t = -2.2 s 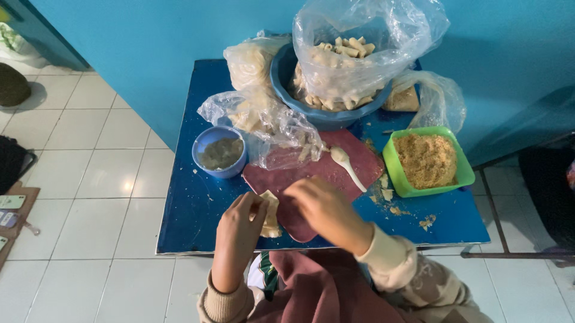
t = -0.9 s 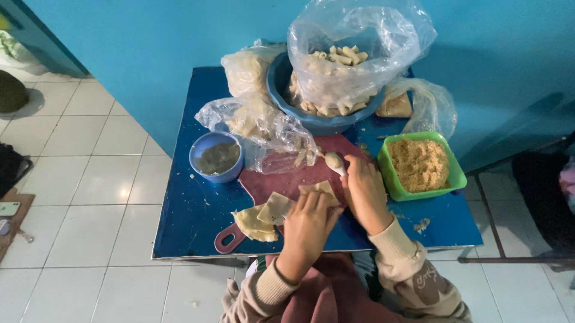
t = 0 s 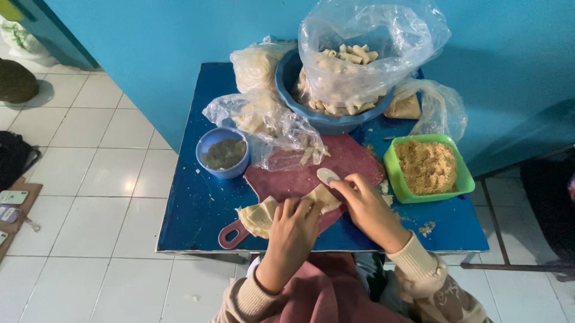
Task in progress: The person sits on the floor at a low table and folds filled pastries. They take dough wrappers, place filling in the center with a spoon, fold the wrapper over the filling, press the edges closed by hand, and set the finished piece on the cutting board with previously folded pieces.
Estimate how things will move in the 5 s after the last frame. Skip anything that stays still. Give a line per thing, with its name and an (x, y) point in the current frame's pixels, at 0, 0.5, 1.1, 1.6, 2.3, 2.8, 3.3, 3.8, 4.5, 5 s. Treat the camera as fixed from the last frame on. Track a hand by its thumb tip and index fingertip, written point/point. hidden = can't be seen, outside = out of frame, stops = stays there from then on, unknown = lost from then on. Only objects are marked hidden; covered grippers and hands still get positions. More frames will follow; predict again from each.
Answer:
white plastic spoon: (335, 181) (327, 188) (359, 150) (349, 164) stops
left hand: (316, 221)/(320, 203) (315, 222)/(321, 200) (315, 223)/(319, 203) (315, 223)/(319, 203) (313, 221)/(317, 201) (307, 207)/(295, 201) (309, 214)/(298, 204) (310, 210)/(302, 203) (315, 209)/(316, 202) (319, 210)/(316, 202)
right hand: (350, 199)/(333, 182) (335, 206)/(324, 190) (363, 171)/(357, 159) (394, 171)/(393, 168) (402, 168)/(403, 161) (384, 172)/(387, 168) (321, 210)/(319, 200) (326, 204)/(328, 198) (337, 204)/(339, 199) (335, 203)/(338, 189)

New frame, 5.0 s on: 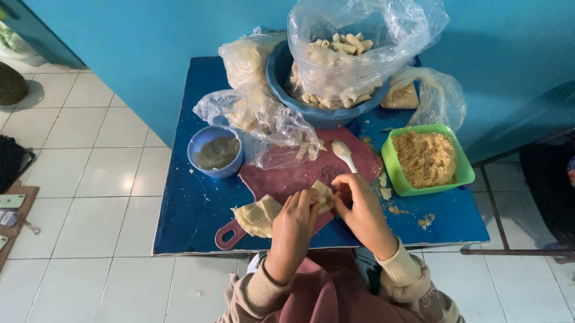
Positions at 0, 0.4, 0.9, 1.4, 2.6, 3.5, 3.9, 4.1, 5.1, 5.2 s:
thin dough wrapper: (323, 196) (320, 195) (318, 192) (318, 191) (319, 188) (318, 188) (319, 190) (316, 191) (322, 143) (329, 148)
thin dough wrapper: hidden hidden hidden hidden hidden hidden hidden hidden (293, 208) (310, 211)
left hand: (317, 205)/(314, 197) (317, 203)/(314, 195) (319, 207)/(317, 201) (315, 202)/(311, 199) (314, 193)/(313, 188) (315, 196)/(311, 192) (312, 192)/(311, 188) (299, 198)/(303, 185) (284, 198)/(285, 194) (298, 203)/(300, 197)
right hand: (334, 197)/(336, 182) (333, 200)/(331, 188) (328, 205)/(327, 195) (325, 207)/(325, 199) (327, 197)/(326, 188) (330, 199)/(322, 185) (330, 195)/(327, 185) (327, 198)/(324, 187) (334, 158)/(326, 143) (340, 161)/(336, 146)

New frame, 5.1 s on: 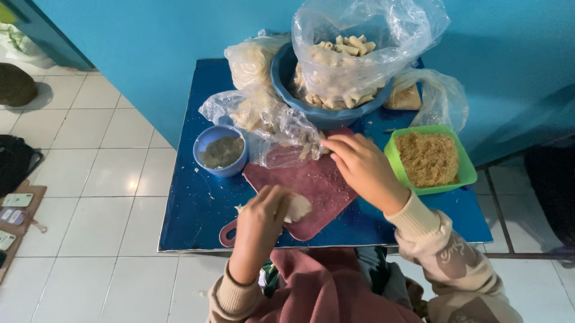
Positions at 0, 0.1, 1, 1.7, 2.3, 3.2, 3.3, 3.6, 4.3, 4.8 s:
white plastic spoon: (342, 154) (342, 154) (325, 192) (334, 175) (357, 165) stops
thin dough wrapper: (296, 207) (313, 211) (326, 209) (324, 205) (316, 203) (322, 203) (322, 203) (319, 203) (318, 201) (324, 201)
left hand: (287, 198)/(288, 194) (301, 203)/(304, 197) (311, 223)/(320, 201) (308, 227)/(316, 209) (302, 226)/(309, 204) (306, 225)/(316, 205) (301, 224)/(309, 205) (305, 212)/(295, 208) (305, 207)/(300, 206) (316, 204)/(313, 200)
right hand: (337, 159)/(329, 143) (343, 161)/(339, 146) (344, 205)/(325, 190) (336, 187)/(342, 179) (364, 182)/(365, 179) (420, 161)/(421, 161) (412, 162)/(414, 163) (339, 192)/(340, 188) (324, 205)/(325, 196) (334, 201)/(340, 195)

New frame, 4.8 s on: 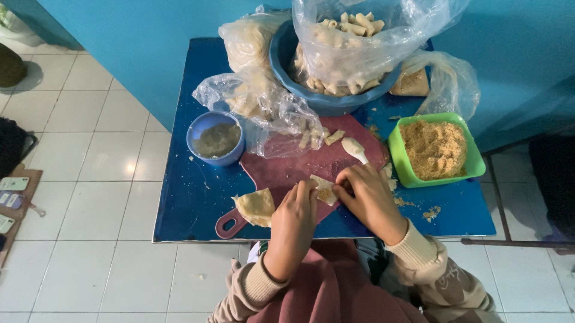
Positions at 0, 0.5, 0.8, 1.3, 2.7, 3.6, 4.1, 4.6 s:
thin dough wrapper: (323, 190) (323, 190) (321, 189) (319, 188) (315, 183) stops
left hand: (316, 193)/(312, 189) (315, 200)/(309, 194) (310, 203)/(308, 195) (312, 213)/(316, 191) (312, 204)/(312, 194) (313, 200)/(312, 192) (314, 190)/(310, 186) (312, 191)/(315, 175)
right hand: (334, 189)/(341, 184) (335, 192)/(339, 184) (330, 191)/(335, 183) (329, 191)/(329, 184) (323, 207)/(319, 193) (325, 199)/(323, 188) (325, 190)/(325, 183) (324, 189)/(321, 177)

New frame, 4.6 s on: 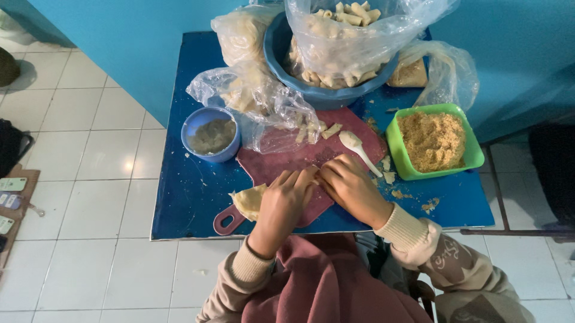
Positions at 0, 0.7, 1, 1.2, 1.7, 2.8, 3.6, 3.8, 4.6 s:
thin dough wrapper: (315, 178) (315, 172) (315, 170) (316, 168) (314, 165) (314, 164) (319, 148) stops
thin dough wrapper: hidden hidden hidden hidden hidden (268, 199) (261, 192) (252, 194) (226, 169)
left hand: (310, 185)/(313, 169) (308, 183)/(312, 169) (306, 184)/(312, 167) (307, 182)/(311, 168) (307, 179)/(307, 153) (266, 209)/(266, 203) (256, 189)/(252, 176) (239, 179)/(237, 169) (227, 168)/(209, 150)
right hand: (322, 184)/(319, 171) (324, 176)/(326, 169) (324, 177)/(321, 166) (330, 179)/(322, 165) (324, 172)/(320, 160) (323, 160)/(324, 153) (285, 219)/(276, 204) (280, 225)/(265, 202) (278, 226)/(267, 203)

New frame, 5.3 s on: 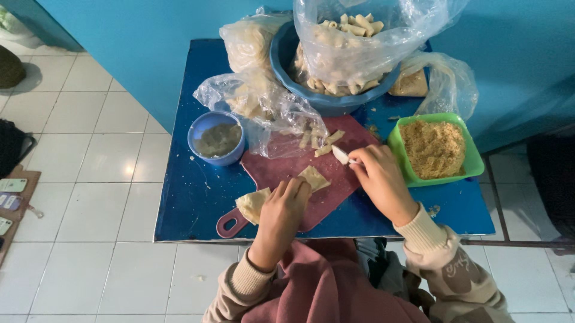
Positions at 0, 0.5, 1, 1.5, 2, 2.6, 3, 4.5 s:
white plastic spoon: (348, 159) (326, 169) (317, 177) (323, 168) (331, 160) (362, 152) stops
thin dough wrapper: (313, 179) (316, 189) (314, 193) (316, 190) (317, 190) (316, 190) (312, 187) (307, 191)
left hand: (305, 198)/(307, 191) (304, 215)/(318, 196) (305, 218)/(318, 200) (307, 220)/(319, 202) (306, 218)/(317, 201) (307, 217)/(317, 200) (304, 214)/(314, 197) (306, 202)/(291, 193)
right hand: (352, 168)/(352, 158) (342, 188)/(326, 172) (337, 196)/(317, 181) (339, 188)/(323, 172) (344, 179)/(332, 165) (368, 176)/(370, 170) (428, 167)/(428, 158) (314, 199)/(309, 189)

